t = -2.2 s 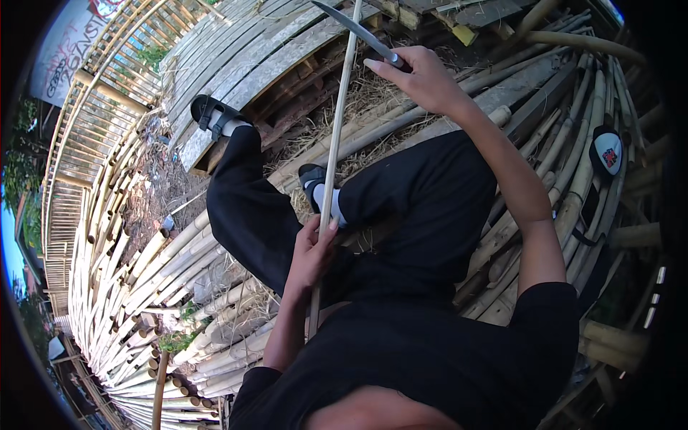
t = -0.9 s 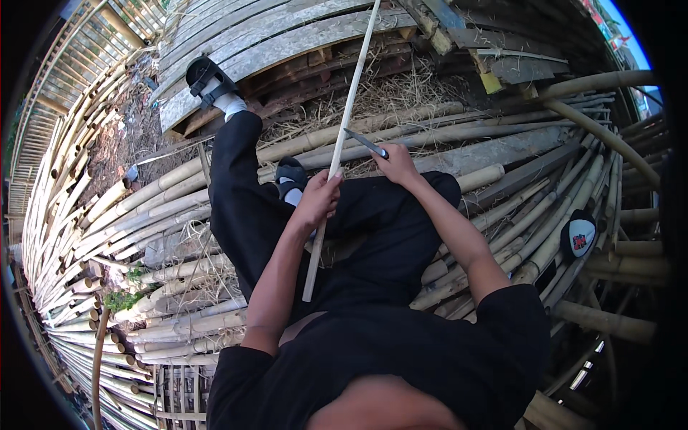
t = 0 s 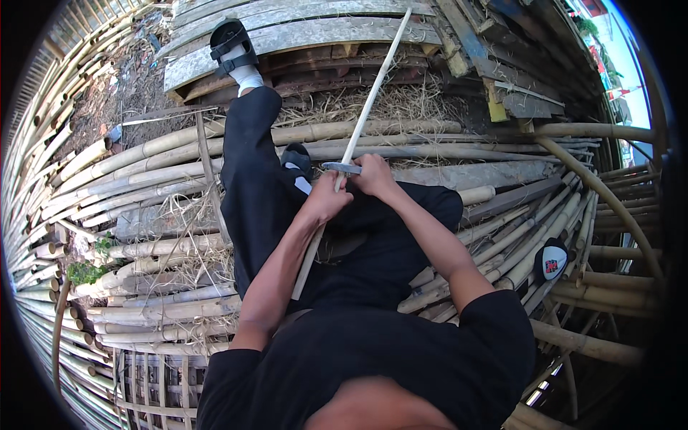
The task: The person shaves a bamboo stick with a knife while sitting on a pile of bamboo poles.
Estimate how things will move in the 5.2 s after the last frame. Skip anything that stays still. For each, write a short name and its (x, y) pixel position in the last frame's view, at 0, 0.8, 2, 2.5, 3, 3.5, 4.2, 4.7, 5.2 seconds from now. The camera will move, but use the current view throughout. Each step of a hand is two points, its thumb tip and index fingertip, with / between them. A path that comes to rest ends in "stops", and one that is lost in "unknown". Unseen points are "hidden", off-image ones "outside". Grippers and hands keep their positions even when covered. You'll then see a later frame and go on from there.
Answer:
long thin bamboo stick: (349, 153) (357, 153) (355, 152) (355, 163) (353, 157) (361, 158) (357, 150) (347, 156) (352, 173)
black-handled knife: (348, 169) (356, 163) (418, 97) (358, 160) (361, 148) (397, 95) (416, 63) (387, 164) (358, 191)
left hand: (348, 196)/(342, 183) (355, 204)/(347, 193) (347, 185)/(342, 194) (343, 198)/(341, 195) (340, 199)/(339, 192) (344, 204)/(343, 196) (339, 199)/(335, 196) (347, 180)/(347, 190) (330, 233)/(329, 241)
right hand: (350, 169)/(354, 171) (365, 169)/(368, 171) (413, 115)/(418, 118) (374, 165)/(379, 164) (375, 162)/(381, 163) (407, 109)/(413, 109) (416, 79)/(421, 84) (377, 158)/(376, 173) (345, 178)/(338, 190)

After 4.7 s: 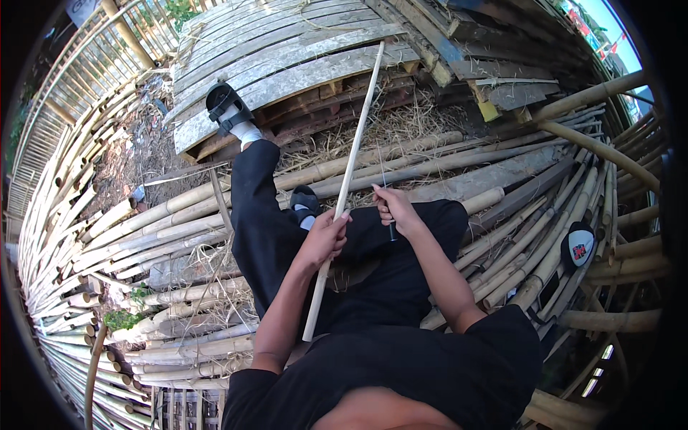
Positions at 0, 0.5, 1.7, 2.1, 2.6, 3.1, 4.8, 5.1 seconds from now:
long thin bamboo stick: (344, 191) (350, 206) (351, 205) (354, 190) (355, 189) (353, 193) (352, 216) (352, 219)
black-handled knife: (386, 191) (359, 222) (353, 209) (355, 190) (356, 189) (360, 187) (364, 201) (339, 239)
left hand: (347, 213)/(349, 223) (337, 264)/(338, 271) (335, 250)/(335, 256) (339, 234)/(341, 241) (343, 231)/(343, 239) (340, 244)/(338, 247) (337, 266)/(355, 253) (337, 264)/(353, 255)
right hand: (376, 187)/(378, 201) (344, 212)/(341, 224) (340, 213)/(343, 223) (343, 199)/(346, 208) (345, 197)/(348, 207) (347, 193)/(352, 202) (357, 216)/(371, 235) (349, 248)/(353, 255)

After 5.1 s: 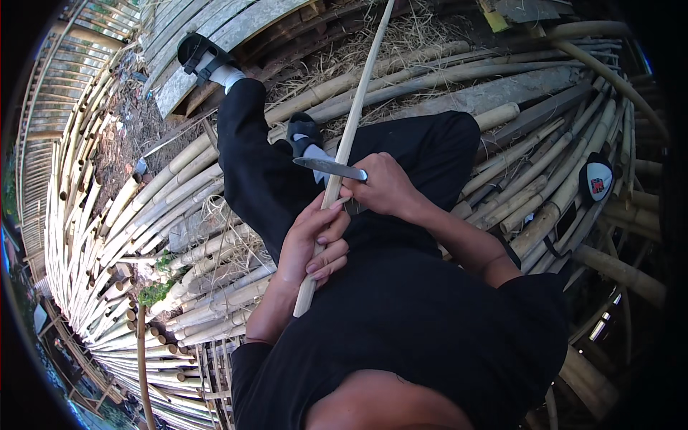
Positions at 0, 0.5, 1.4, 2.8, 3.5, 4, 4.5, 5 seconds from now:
long thin bamboo stick: (344, 150) (338, 153) (343, 146) (336, 133) (400, 72) (385, 77) (406, 88) (365, 84)
black-handled knife: (339, 170) (334, 184) (342, 134) (369, 96) (403, 101) (457, 131) (461, 135) (435, 121)
left hand: (333, 204)/(350, 191) (335, 211)/(340, 201) (339, 213)/(353, 200) (316, 234)/(317, 223) (354, 170)/(359, 187) (358, 183)/(367, 196) (373, 191)/(380, 203) (341, 183)/(351, 192)
right hand: (350, 178)/(356, 185) (343, 180)/(344, 189) (350, 143)/(369, 157) (349, 83)/(358, 103) (381, 110)/(369, 121) (433, 158)/(416, 124) (440, 161)/(421, 131) (406, 147)/(393, 118)

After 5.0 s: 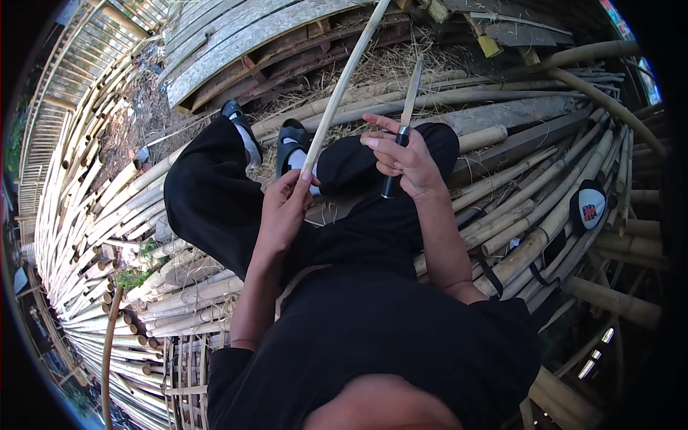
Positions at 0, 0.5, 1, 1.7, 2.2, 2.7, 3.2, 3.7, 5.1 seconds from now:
long thin bamboo stick: (341, 86) (343, 75) (349, 38) (354, 44) (350, 41) (354, 36) (349, 50) (355, 52) (350, 47)
black-handled knife: (405, 124) (397, 105) (332, 116) (343, 107) (423, 23) (392, 101) (357, 99) (328, 128) (373, 54)
left hand: (309, 174)/(320, 187) (307, 166)/(316, 181) (311, 135)/(321, 141) (321, 139)/(323, 150) (310, 141)/(314, 154) (321, 134)/(321, 146) (325, 137)/(311, 153) (322, 141)/(312, 150) (310, 145)/(304, 151)
right hand: (374, 145)/(367, 121) (379, 111)/(365, 115) (347, 128)/(360, 129) (359, 110)/(367, 113) (416, 38)/(422, 56) (388, 104)/(382, 111) (362, 112)/(373, 123) (351, 135)/(362, 138) (379, 79)/(386, 85)

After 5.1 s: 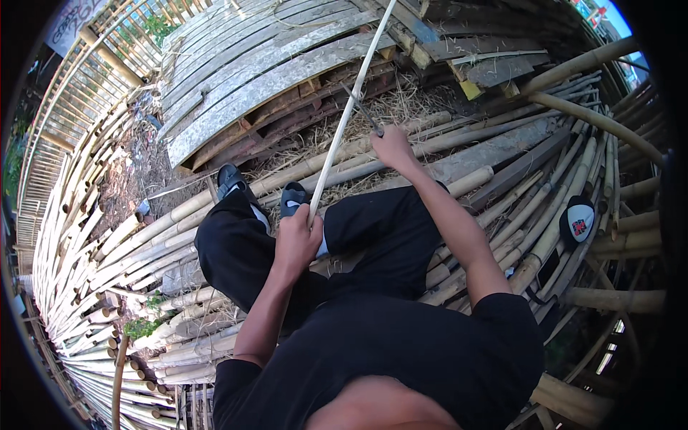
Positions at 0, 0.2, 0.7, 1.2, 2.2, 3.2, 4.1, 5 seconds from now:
long thin bamboo stick: (346, 116) (357, 117) (358, 117) (358, 123) (347, 176) (334, 190) (332, 198) (346, 187)
black-handled knife: (367, 115) (338, 170) (341, 172) (369, 145) (369, 172) (346, 205) (325, 213) (378, 155)
left hand: (316, 213)/(310, 218) (322, 218)/(314, 224) (320, 224)/(312, 228) (321, 225)/(313, 231) (332, 251)/(327, 259) (331, 239)/(331, 251) (325, 240)/(326, 256) (323, 256)/(320, 272)
right hand: (373, 141)/(379, 145) (364, 158)/(371, 159) (368, 155)/(371, 152) (376, 159)/(382, 164) (348, 186)/(346, 194) (347, 194)/(358, 204) (341, 215)/(346, 216) (356, 158)/(348, 172)

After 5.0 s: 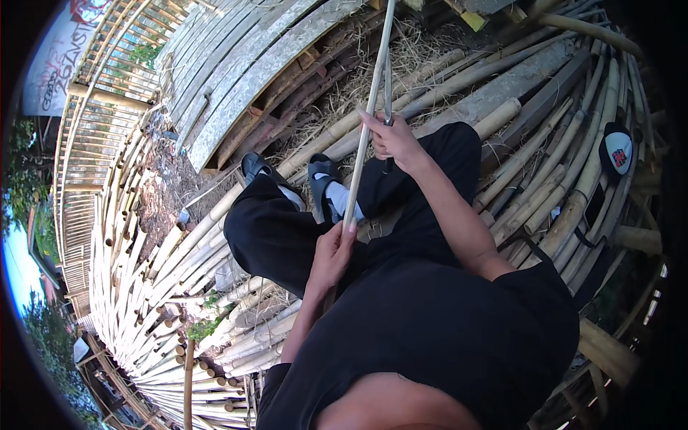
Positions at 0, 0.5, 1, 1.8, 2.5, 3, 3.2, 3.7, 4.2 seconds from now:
long thin bamboo stick: (362, 148) (344, 150) (346, 148) (326, 141) (335, 142) (328, 147) (336, 147) (339, 144) (353, 145)
black-handled knife: (388, 107) (379, 128) (342, 172) (364, 125) (337, 171) (332, 170) (362, 78) (343, 133) (401, 49)
left hand: (353, 224)/(355, 241) (348, 188)/(353, 195) (347, 179)/(345, 177) (334, 200)/(334, 207) (352, 197)/(339, 207) (342, 205)/(332, 204) (346, 214)/(335, 214) (354, 202)/(340, 208) (357, 215)/(344, 220)
right hand: (365, 116)/(362, 132) (367, 138)/(373, 155) (356, 166)/(366, 171) (373, 135)/(383, 143) (352, 171)/(360, 174) (341, 151)/(350, 157) (369, 95)/(378, 101) (361, 139)/(366, 141) (403, 68)/(410, 72)

